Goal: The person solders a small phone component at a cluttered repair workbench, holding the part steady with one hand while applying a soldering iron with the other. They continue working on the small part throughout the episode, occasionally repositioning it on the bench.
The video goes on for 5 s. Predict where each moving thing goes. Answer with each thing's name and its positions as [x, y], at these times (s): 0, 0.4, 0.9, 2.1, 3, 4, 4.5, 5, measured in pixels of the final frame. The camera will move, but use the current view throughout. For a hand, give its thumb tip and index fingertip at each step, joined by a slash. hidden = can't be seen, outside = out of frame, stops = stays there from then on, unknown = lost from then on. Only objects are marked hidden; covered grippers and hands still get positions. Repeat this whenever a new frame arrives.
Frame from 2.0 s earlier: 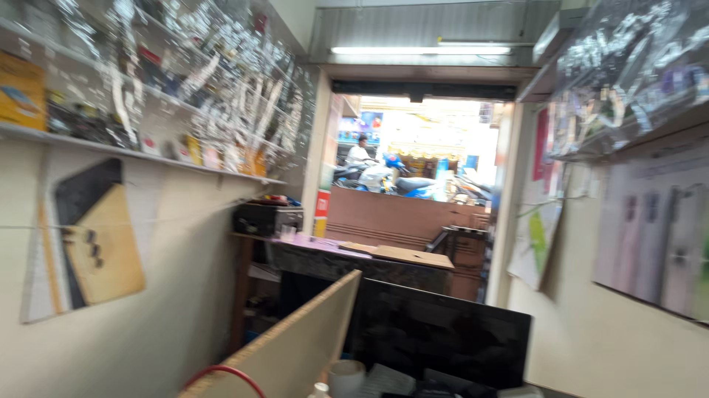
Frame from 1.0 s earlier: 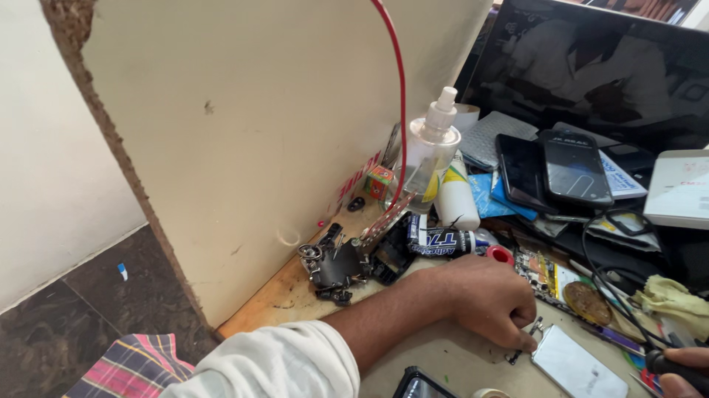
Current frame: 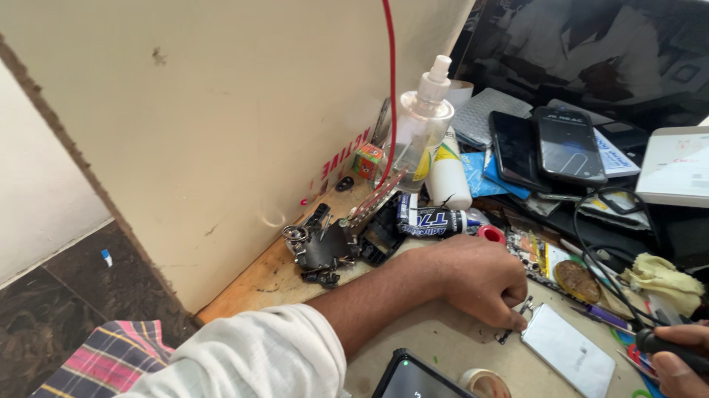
black soldering iron: [667, 347] [666, 350] [669, 350] [698, 363] hidden outside [654, 361] [694, 311]
left hand: [516, 330]/[482, 310] [520, 329]/[481, 308] [514, 338]/[475, 307] [515, 338]/[478, 308] [515, 339]/[472, 299] [508, 332]/[467, 291] [510, 336]/[467, 295] [502, 329]/[462, 284]
right hand: [648, 342]/[658, 326] [647, 342]/[657, 329] [651, 345]/[660, 329] [697, 362]/[682, 339] outside/[679, 358] outside/[671, 347] [621, 340]/[619, 321] [674, 297]/[658, 294]

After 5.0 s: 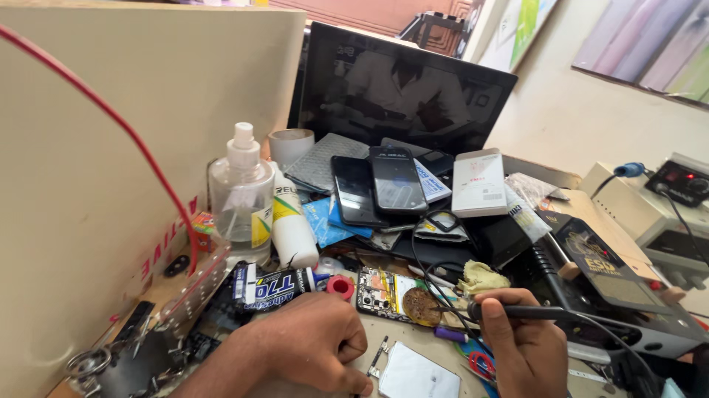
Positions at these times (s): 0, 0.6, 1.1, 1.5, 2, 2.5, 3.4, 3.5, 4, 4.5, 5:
black soldering iron: [504, 312] [511, 307] [507, 307] [507, 307] [509, 312] [468, 341] [463, 344] [463, 344] [462, 342] [480, 335] [494, 336]
left hand: [360, 393]/[313, 357] [368, 383]/[316, 350] [377, 370]/[322, 358] [375, 371]/[321, 359] [371, 374]/[321, 358] [370, 384]/[321, 357] [370, 388]/[321, 359] [369, 389]/[321, 360] [371, 391]/[322, 357] [382, 369]/[324, 349] [351, 309]/[355, 278]
right hand: [489, 304]/[480, 303] [498, 299]/[485, 302] [490, 298]/[480, 304] [492, 298]/[483, 306] [496, 305]/[483, 308] [455, 335]/[448, 331] [450, 340]/[444, 335] [449, 340]/[444, 335] [442, 341]/[441, 336] [476, 324]/[457, 321] [496, 326]/[469, 324]

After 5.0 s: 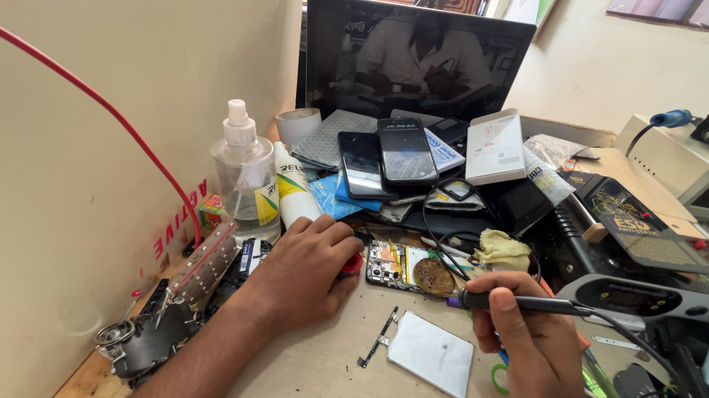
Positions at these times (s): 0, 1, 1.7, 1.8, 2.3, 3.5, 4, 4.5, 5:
black soldering iron: [501, 302] [476, 326] [466, 332] [466, 333] [462, 335] hidden [464, 336] stops
red solder wire spool: [350, 264] [349, 308] [348, 288] [348, 287] [349, 289] [351, 294] stops
left hand: [353, 279]/[356, 249] [366, 332]/[358, 330] [374, 309]/[365, 307] [375, 308]/[366, 307] [373, 309]/[363, 306] [378, 318]/[374, 313] stops
right hand: [502, 291]/[476, 291] [480, 313]/[456, 319] [469, 322]/[446, 326] [468, 323]/[445, 328] [461, 325]/[442, 330] unknown

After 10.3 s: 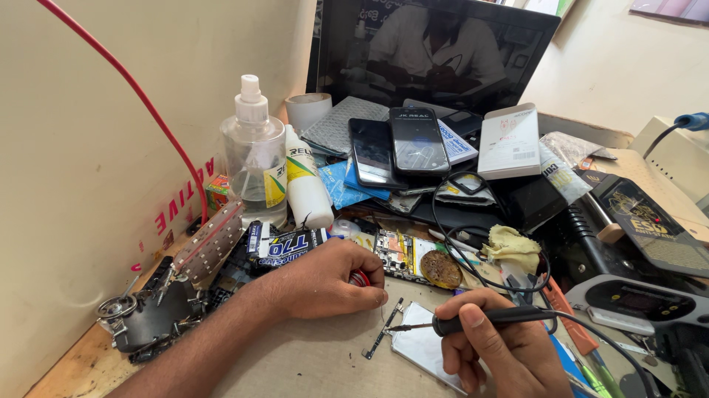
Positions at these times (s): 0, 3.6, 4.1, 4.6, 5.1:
black soldering iron: [472, 321] hidden hidden [494, 304] [488, 310]

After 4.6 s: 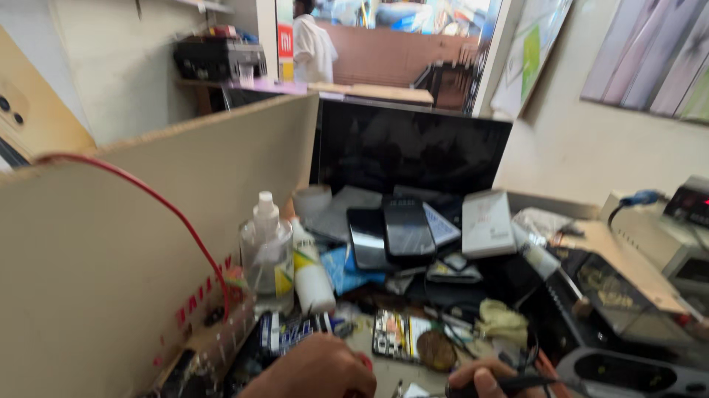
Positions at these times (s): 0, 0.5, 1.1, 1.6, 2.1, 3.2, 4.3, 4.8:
black soldering iron: [487, 386] [480, 392] outside outside outside outside outside outside
right hand: [482, 372]/[472, 371] [481, 371]/[462, 387] [477, 382]/[460, 395] [471, 382]/[455, 390] [469, 381]/[454, 392] [471, 386]/[452, 397] [477, 386]/[455, 396] outside/[445, 393]

